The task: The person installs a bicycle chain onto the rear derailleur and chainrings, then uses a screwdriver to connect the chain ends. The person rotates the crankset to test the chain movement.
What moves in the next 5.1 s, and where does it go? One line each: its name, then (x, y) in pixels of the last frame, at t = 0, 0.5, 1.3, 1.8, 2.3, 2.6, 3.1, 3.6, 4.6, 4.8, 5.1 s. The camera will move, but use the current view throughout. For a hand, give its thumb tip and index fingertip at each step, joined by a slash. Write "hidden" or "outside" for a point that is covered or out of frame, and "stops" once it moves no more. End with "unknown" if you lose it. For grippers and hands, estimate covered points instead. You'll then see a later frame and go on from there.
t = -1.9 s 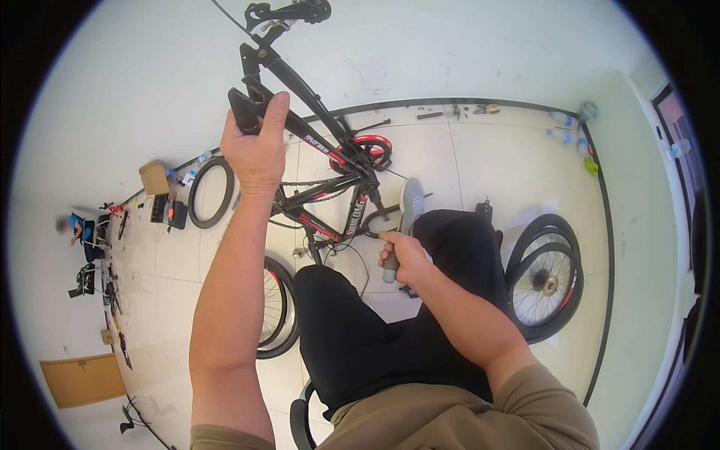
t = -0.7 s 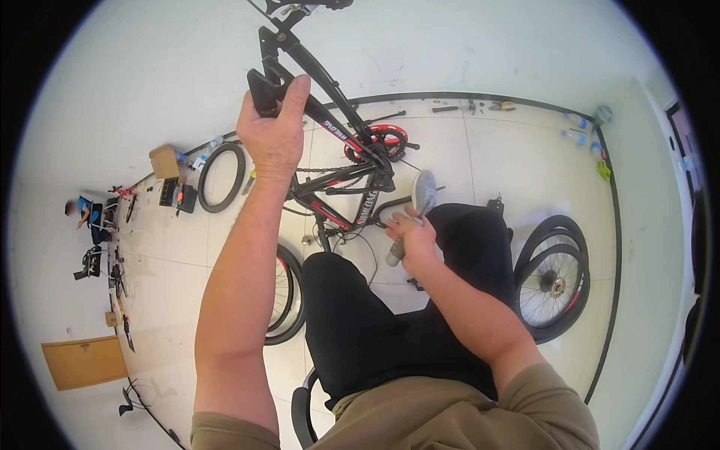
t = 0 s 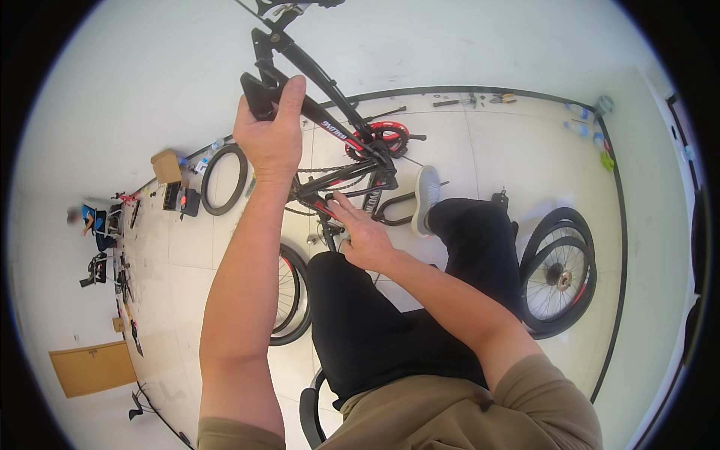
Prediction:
gray-handled screwdriver: (347, 237) (378, 247) (413, 247) (408, 245) (377, 223) (431, 203) (423, 243) (410, 254) (399, 249) stops
left hand: (300, 80)/(287, 88) (296, 81)/(287, 90) (304, 77)/(289, 86) (304, 78)/(288, 87) (302, 80)/(287, 89) (303, 79)/(288, 91) (303, 78)/(289, 88) (303, 78)/(288, 87) (286, 79)/(278, 85) stops
right hand: (352, 239)/(335, 205) (384, 257)/(378, 247) (405, 235)/(404, 222) (401, 231)/(402, 216) (375, 208)/(357, 203) (428, 196)/(424, 187) (421, 233)/(418, 217) (405, 245)/(404, 232) (396, 231)/(401, 228) (397, 225)/(404, 226) (400, 224)/(402, 222)

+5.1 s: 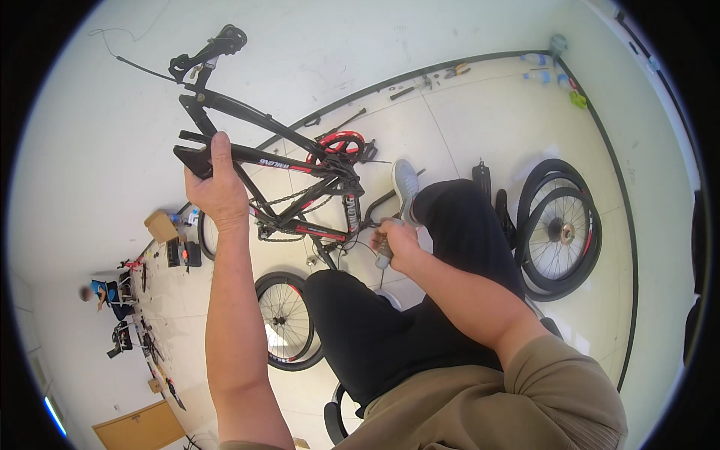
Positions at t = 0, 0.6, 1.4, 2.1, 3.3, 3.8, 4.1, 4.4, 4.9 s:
black and red bicycle frame: (308, 174) (303, 175) (297, 175) (298, 173) (301, 176) (299, 177) (297, 180) (293, 178) (288, 185)
gray-handled screwdriver: (387, 247) (381, 252) (374, 258) (380, 278) (397, 250) (402, 226) (395, 181) (384, 128) (354, 117)
left hand: (217, 134)/(216, 142) (225, 131)/(221, 136) (230, 126)/(225, 134) (230, 128)/(224, 136) (230, 131)/(223, 138) (231, 130)/(224, 138) (230, 135)/(223, 146) (236, 135)/(227, 145) (244, 135)/(234, 150)
right hand: (379, 227)/(381, 224) (343, 255)/(324, 226) (384, 265)/(380, 258) (396, 284)/(390, 278) (387, 246)/(388, 239) (392, 217)/(394, 209) (390, 165)/(393, 161) (379, 116)/(381, 112) (349, 103)/(357, 101)

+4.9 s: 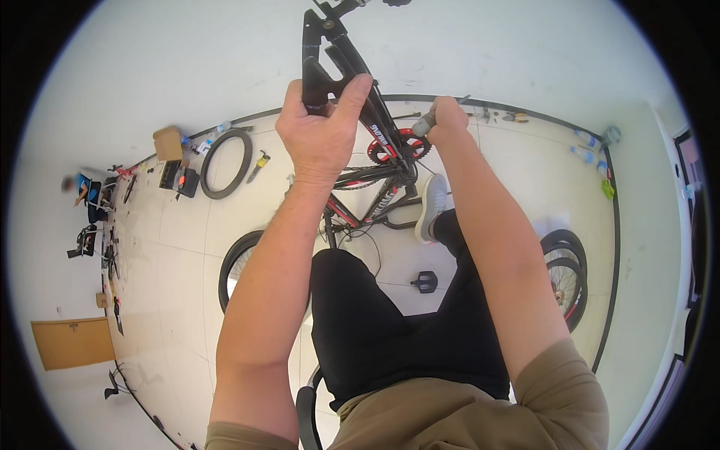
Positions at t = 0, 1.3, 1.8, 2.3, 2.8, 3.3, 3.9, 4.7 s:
gray-handled screwdriver: (432, 119) (495, 199) (490, 199) (488, 200) (486, 200) (429, 229) (452, 201) (400, 266)
left hand: (369, 82)/(342, 90) (353, 73)/(332, 77) (352, 71)/(331, 76) (350, 71)/(330, 76) (349, 71)/(330, 76) (349, 68)/(330, 75) (360, 72)/(340, 76) (354, 69)/(333, 74)
right hand: (436, 104)/(440, 106) (495, 184)/(494, 172) (492, 184)/(490, 172) (489, 185)/(488, 173) (488, 185)/(488, 175) (429, 211)/(425, 209) (456, 191)/(452, 189) (404, 277)/(389, 269)

